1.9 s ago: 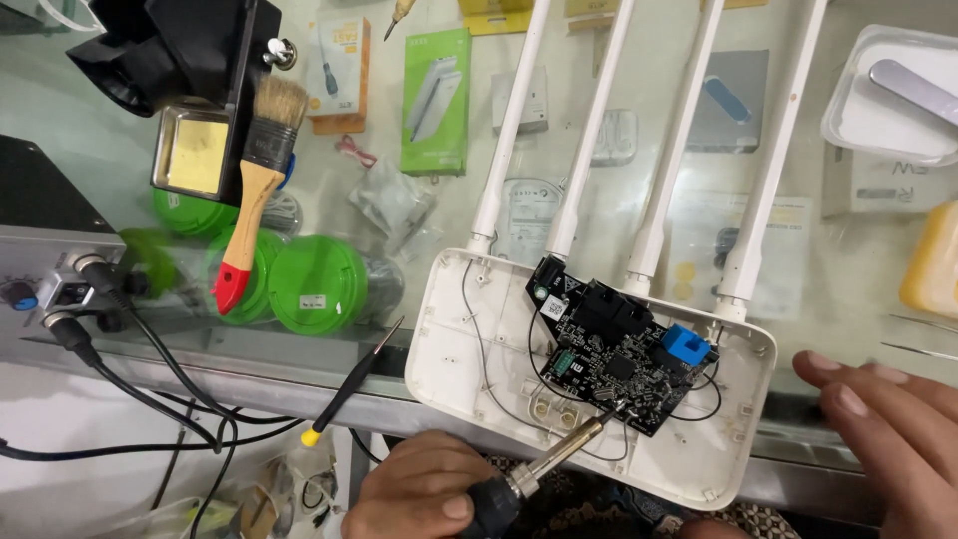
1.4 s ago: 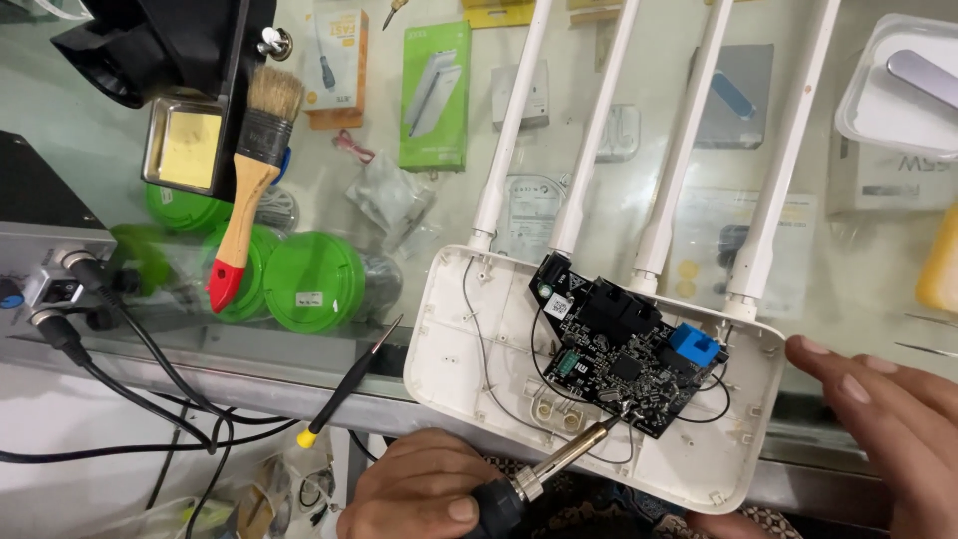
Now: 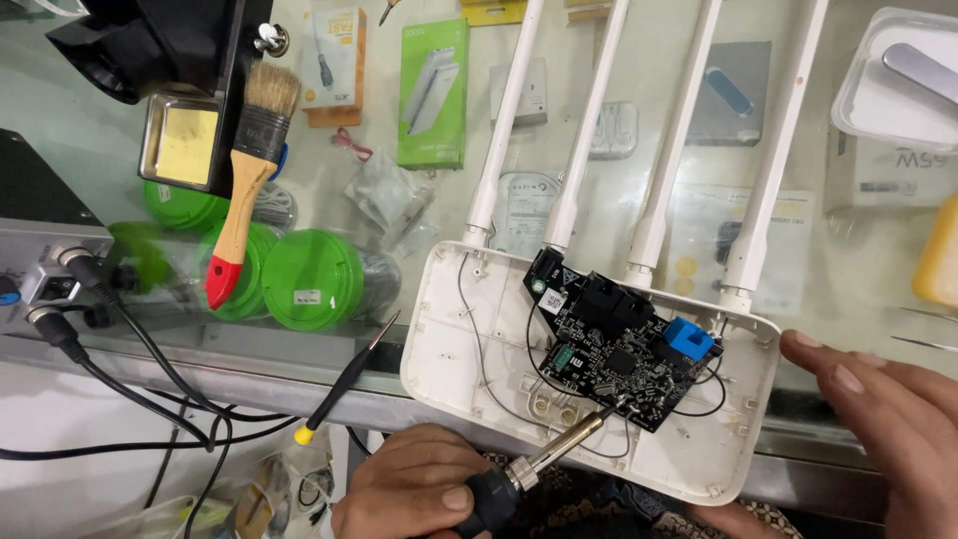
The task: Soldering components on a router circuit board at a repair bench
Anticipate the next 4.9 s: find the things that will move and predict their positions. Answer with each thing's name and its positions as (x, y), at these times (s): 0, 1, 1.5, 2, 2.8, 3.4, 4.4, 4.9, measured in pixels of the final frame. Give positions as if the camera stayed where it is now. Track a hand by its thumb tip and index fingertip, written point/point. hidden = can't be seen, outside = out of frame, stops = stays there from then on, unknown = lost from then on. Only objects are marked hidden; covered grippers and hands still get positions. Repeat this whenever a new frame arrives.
black-handled soldering iron: (479, 505) (340, 363) (386, 279) (435, 229) (444, 229) (488, 199) stops
left hand: (483, 525)/(463, 486) (387, 320)/(407, 357) (438, 248)/(455, 294) (493, 220)/(500, 272) (490, 221)/(506, 271) (538, 184)/(543, 257) (537, 184)/(538, 256) (540, 185)/(534, 256)
right hand: (695, 494)/(838, 371) (687, 488)/(805, 321) (694, 491)/(801, 329) (689, 494)/(796, 316) (689, 492)/(794, 318) (695, 481)/(739, 397) (696, 482)/(727, 399) (696, 482)/(720, 398)

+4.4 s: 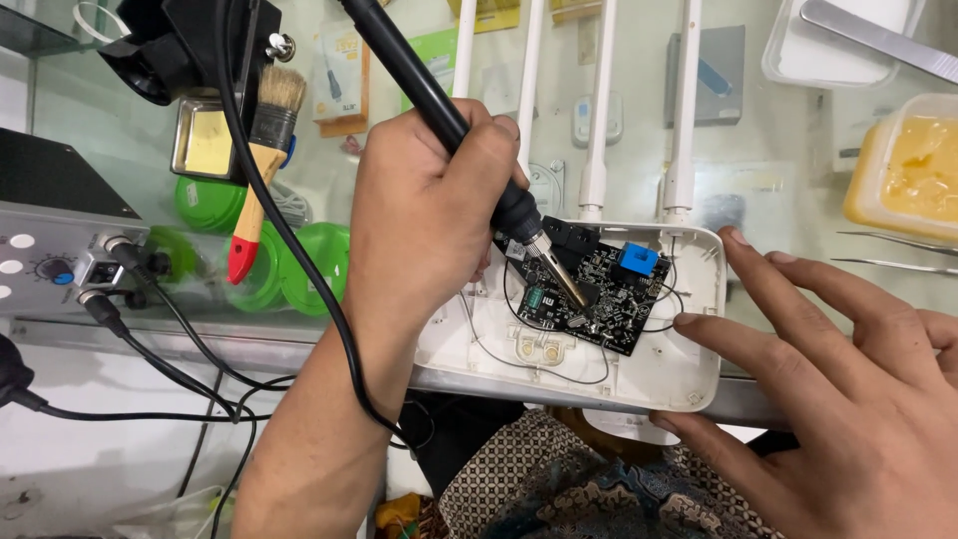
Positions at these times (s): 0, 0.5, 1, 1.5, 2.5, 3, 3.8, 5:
black-handled soldering iron: (461, 141) (462, 141) (463, 142) (457, 145) (458, 149) (461, 148) (365, 292) (381, 278)
left hand: (504, 126)/(509, 190) (506, 127)/(506, 192) (502, 130)/(509, 195) (497, 130)/(499, 195) (500, 138)/(507, 200) (500, 139)/(511, 198) (394, 253)/(426, 296) (404, 239)/(433, 287)

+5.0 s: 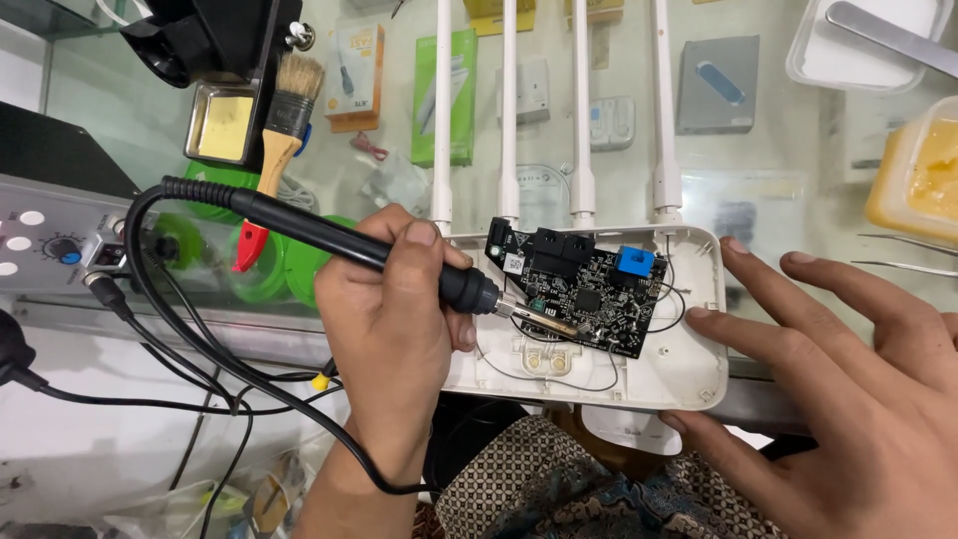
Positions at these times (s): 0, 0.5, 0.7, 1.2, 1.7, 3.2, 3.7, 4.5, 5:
black-handled soldering iron: (397, 265) (396, 265) (392, 270) (415, 456) (394, 421) (422, 444) (411, 439) stops
left hand: (421, 226)/(448, 276) (423, 227)/(448, 276) (421, 233)/(449, 278) (409, 441)/(418, 381) (414, 397)/(445, 366) (437, 425)/(463, 386) (430, 419)/(461, 377) stops

